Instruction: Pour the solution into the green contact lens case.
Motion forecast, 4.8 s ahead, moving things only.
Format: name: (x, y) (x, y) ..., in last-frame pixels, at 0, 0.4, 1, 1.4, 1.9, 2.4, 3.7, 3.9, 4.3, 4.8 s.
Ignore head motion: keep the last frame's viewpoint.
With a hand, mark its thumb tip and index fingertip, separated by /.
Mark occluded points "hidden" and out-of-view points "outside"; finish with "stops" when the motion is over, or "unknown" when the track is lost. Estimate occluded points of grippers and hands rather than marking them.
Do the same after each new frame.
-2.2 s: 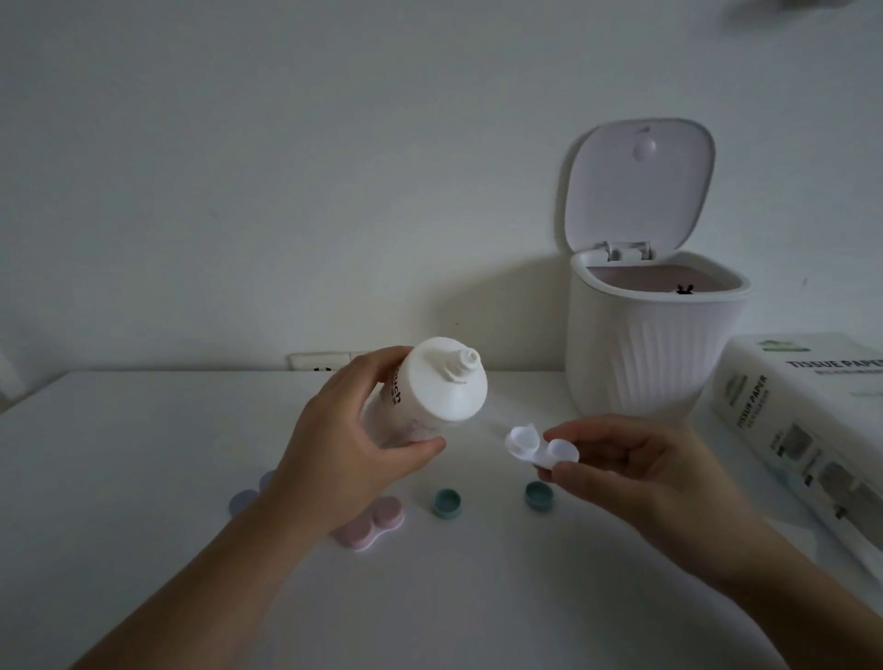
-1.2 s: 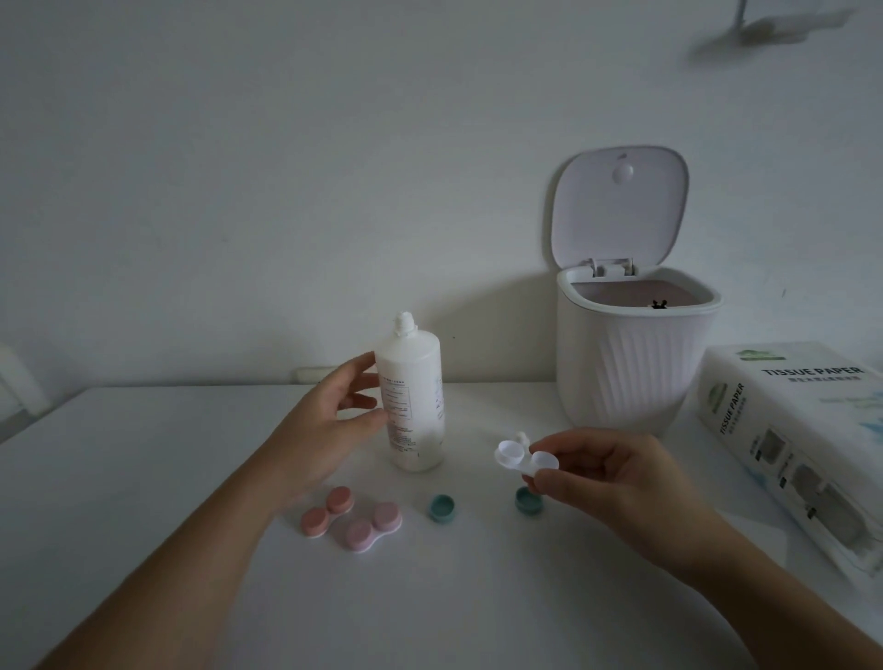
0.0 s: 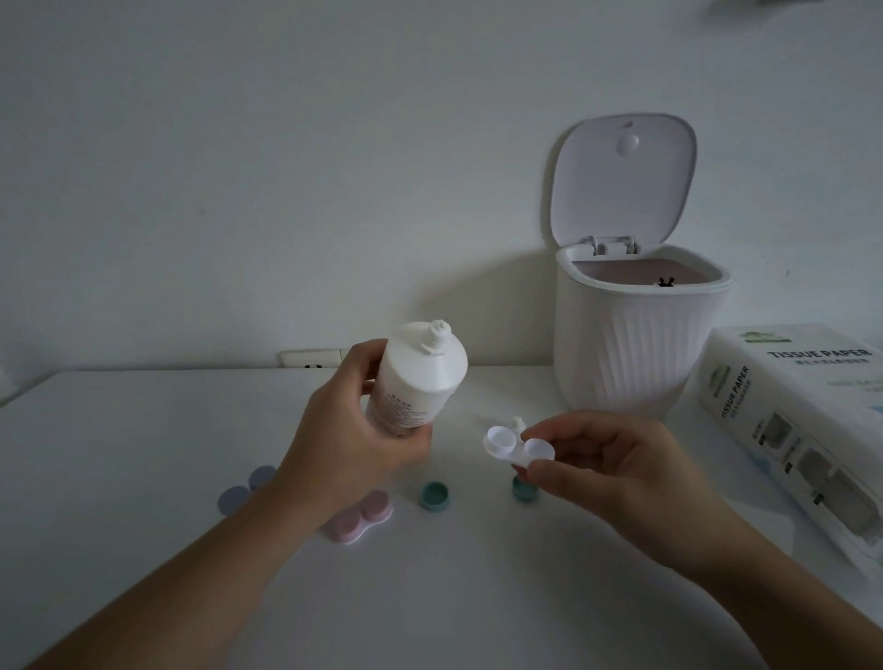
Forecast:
white contact lens solution bottle: (414, 383) (423, 390) (421, 408) (418, 415) (415, 411) stops
white contact lens case base: (519, 449) (518, 445) (522, 441) (517, 450) (515, 454) (514, 457) (510, 467) stops
left hand: (429, 430)/(407, 357) (438, 438)/(422, 357) (419, 452)/(426, 376) (419, 458)/(428, 385) (411, 444)/(425, 374) (396, 439)/(423, 373) (378, 436)/(417, 376) stops
right hand: (528, 469)/(520, 447) (531, 467)/(521, 434) (540, 466)/(527, 427) (528, 473)/(520, 445) (525, 476)/(516, 451) (525, 477)/(516, 459) (520, 485)/(511, 468) stops

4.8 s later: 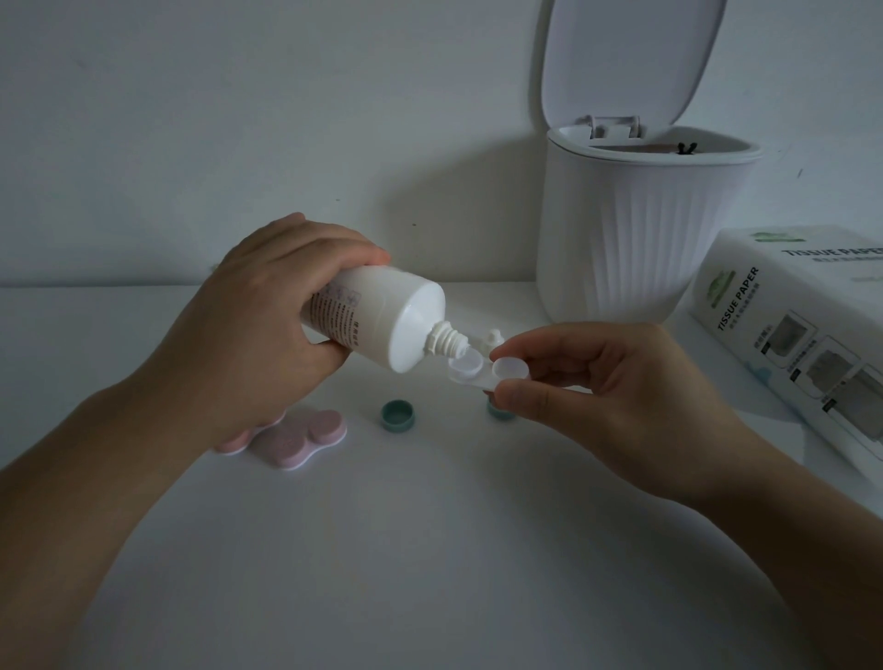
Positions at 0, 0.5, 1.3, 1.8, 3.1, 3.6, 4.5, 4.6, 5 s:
white contact lens solution bottle: (367, 314) (368, 312) (353, 287) (360, 296) (369, 323) (358, 314) (357, 318) stops
white contact lens case base: (487, 370) (488, 366) (481, 396) (496, 460) (480, 418) (467, 371) (459, 363) stops
left hand: (330, 343)/(376, 266) (337, 345)/(377, 268) (361, 343)/(359, 249) (367, 349)/(361, 257) (365, 361)/(376, 280) (349, 347)/(364, 277) (341, 346)/(364, 277) (341, 347)/(365, 280) (337, 347)/(360, 284)
right hand: (497, 389)/(489, 373) (501, 383)/(490, 364) (498, 415)/(493, 384) (517, 464)/(506, 434) (483, 441)/(492, 427) (474, 388)/(474, 377) (465, 373)/(465, 362) (465, 375)/(465, 364) (459, 379)/(459, 362)

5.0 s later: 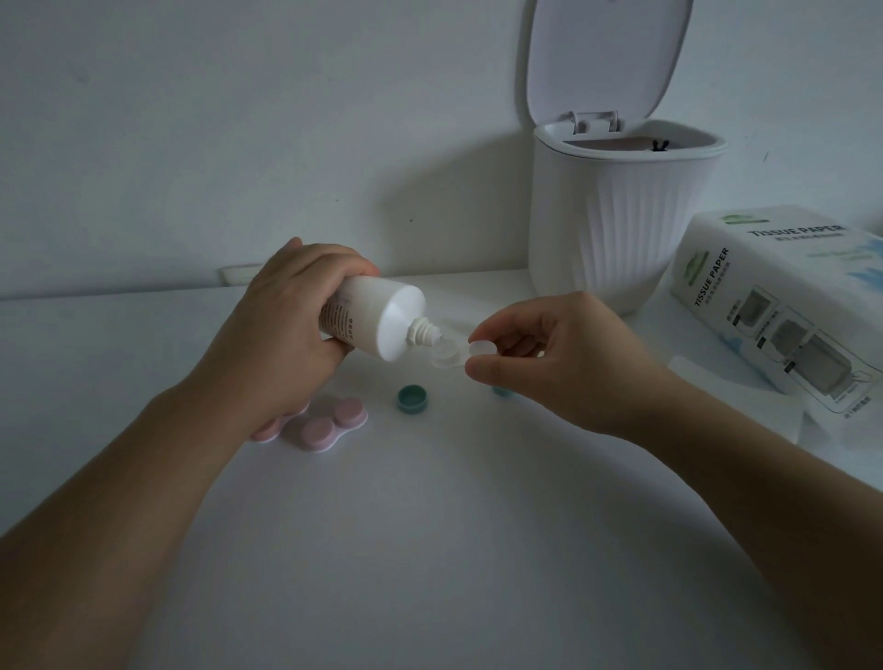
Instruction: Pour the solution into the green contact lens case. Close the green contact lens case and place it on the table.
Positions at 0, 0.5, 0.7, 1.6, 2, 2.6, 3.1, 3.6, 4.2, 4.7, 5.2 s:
white contact lens solution bottle: (368, 315) (369, 314) (370, 314) (366, 315) (368, 317) (369, 314) (348, 281) (331, 280) (327, 255) stops
green lens case cap: (502, 391) (502, 391) (502, 391) (502, 391) (502, 391) (502, 391) (502, 391) (502, 391) (502, 391) (502, 391) (517, 334)
left hand: (351, 340)/(370, 281) (341, 340)/(372, 278) (341, 338)/(371, 279) (346, 342)/(369, 278) (340, 345)/(370, 282) (346, 342)/(372, 278) (367, 327)/(348, 250) (358, 294)/(331, 249) (473, 379)/(462, 324) (445, 360)/(439, 349) (455, 370)/(450, 355)
right hand: (469, 362)/(467, 347) (470, 360)/(468, 347) (470, 362)/(468, 349) (472, 360)/(469, 346) (469, 361)/(468, 352) (471, 359)/(470, 348) (485, 349)/(479, 329) (489, 358)/(489, 332) (486, 367)/(485, 347) (511, 355)/(516, 330) (512, 348)/(516, 335)

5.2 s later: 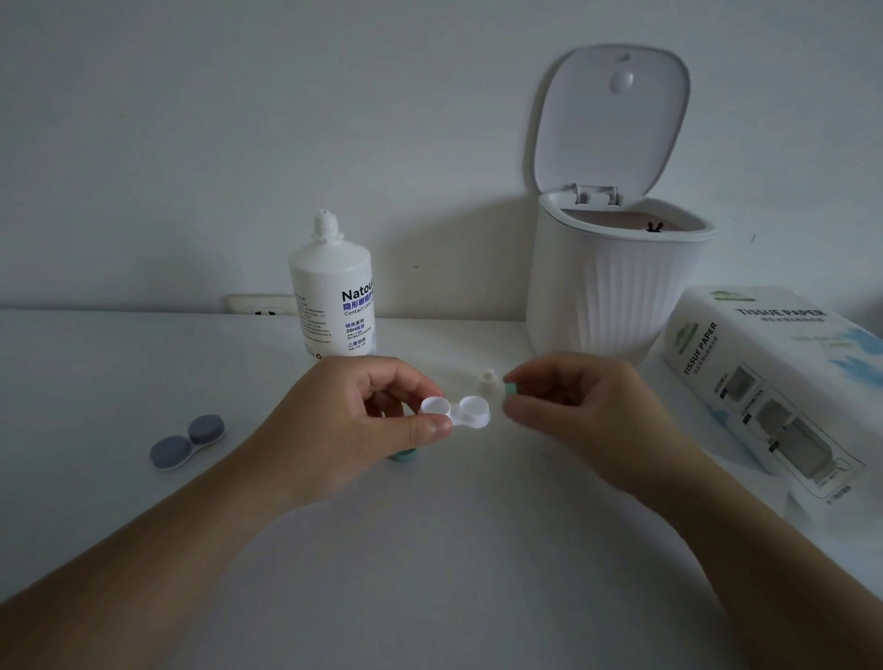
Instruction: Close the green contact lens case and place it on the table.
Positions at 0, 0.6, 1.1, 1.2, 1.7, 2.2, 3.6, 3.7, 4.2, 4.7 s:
green lens case cap: (510, 392) (481, 405) (482, 421) (482, 423) (483, 422) (489, 422) (483, 398) (481, 398) (487, 406) (481, 402)
left hand: (447, 424)/(444, 409) (455, 428)/(450, 395) (461, 433)/(457, 410) (458, 430)/(457, 410) (458, 427)/(457, 409) (459, 434)/(459, 416) (467, 411)/(453, 396) stops
right hand: (505, 405)/(510, 391) (493, 425)/(476, 385) (488, 433)/(464, 400) (488, 434)/(464, 401) (489, 435)/(461, 406) (468, 462)/(484, 407) (489, 415)/(470, 370) (482, 412)/(475, 385) (471, 430)/(488, 382) (481, 418)/(472, 393)

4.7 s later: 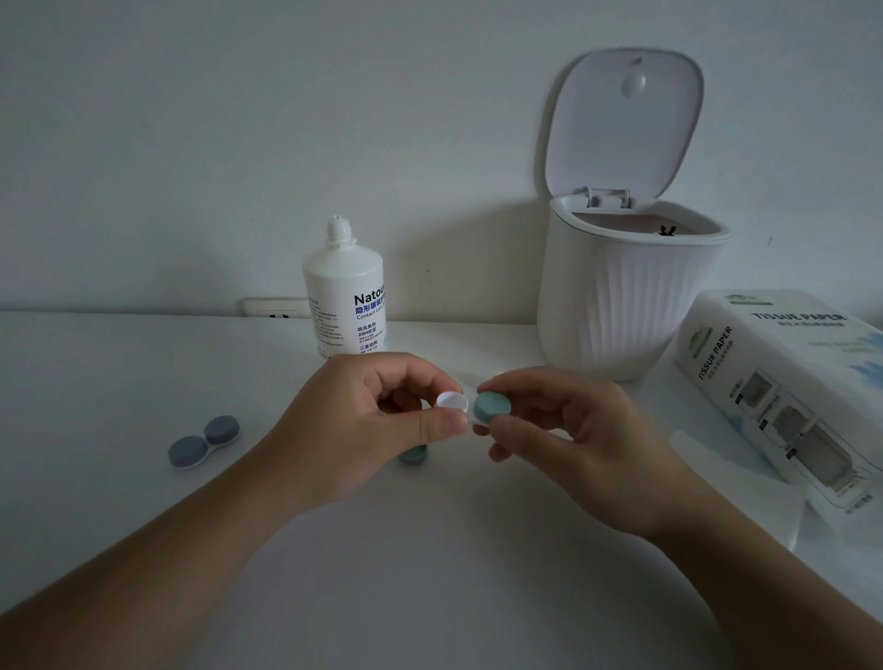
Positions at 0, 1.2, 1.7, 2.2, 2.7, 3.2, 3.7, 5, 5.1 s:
white contact lens case base: (470, 409) (486, 420) (485, 422) (479, 421) (478, 426) (481, 426) (480, 425) (477, 433) (474, 438)
green lens case cap: (491, 406) (506, 415) (505, 418) (500, 418) (499, 421) (501, 421) (499, 420) (497, 428) (492, 432)
green lens case cap: (413, 455) (412, 446) (423, 378) (461, 410) (461, 421) (463, 422) (462, 421) (459, 428) (456, 433)
left hand: (473, 415)/(463, 401) (428, 458)/(446, 430) (446, 393)/(427, 380) (475, 435)/(459, 399) (474, 450)/(469, 410) (448, 439)/(461, 386) (463, 442)/(476, 404) (485, 446)/(455, 432) (480, 455)/(450, 442)
right hand: (491, 422)/(483, 396) (494, 429)/(488, 415) (492, 430)/(488, 422) (489, 432)/(483, 418) (485, 438)/(479, 424) (487, 436)/(481, 420) (486, 437)/(481, 419) (484, 445)/(477, 423) (480, 455)/(473, 429)

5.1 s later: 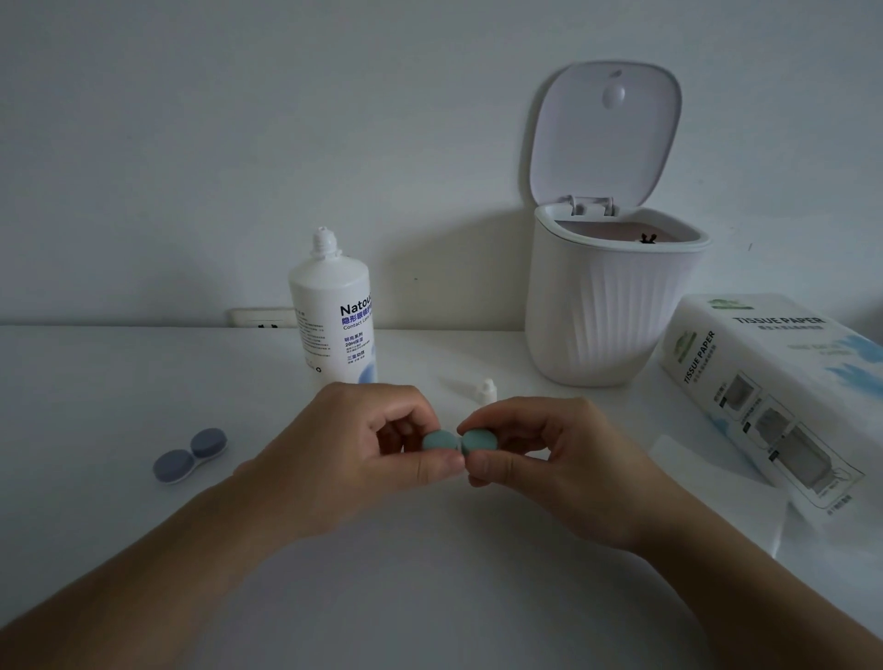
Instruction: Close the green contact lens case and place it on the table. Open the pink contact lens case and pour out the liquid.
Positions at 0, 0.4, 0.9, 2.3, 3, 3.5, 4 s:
white contact lens case base: (461, 446) (456, 457) (478, 449) (487, 435) stops
green lens case cap: (479, 441) (475, 453) (495, 446) hidden (498, 433) (498, 433) hidden
green lens case cap: (441, 442) (435, 454) (461, 446) (470, 431) stops
pink contact lens case: hidden hidden hidden (429, 482) (449, 515) stops
left hand: (466, 464)/(437, 452) (454, 475)/(434, 463) (443, 455)/(434, 429) (432, 493)/(415, 477) (456, 538)/(452, 504) (453, 526)/(443, 504) (453, 535)/(442, 505)
right hand: (466, 464)/(460, 437) (467, 478)/(454, 450) (483, 459)/(479, 443) (466, 497)/(470, 462) (455, 534)/(462, 501) (454, 528)/(466, 510) (460, 518)/(465, 508)

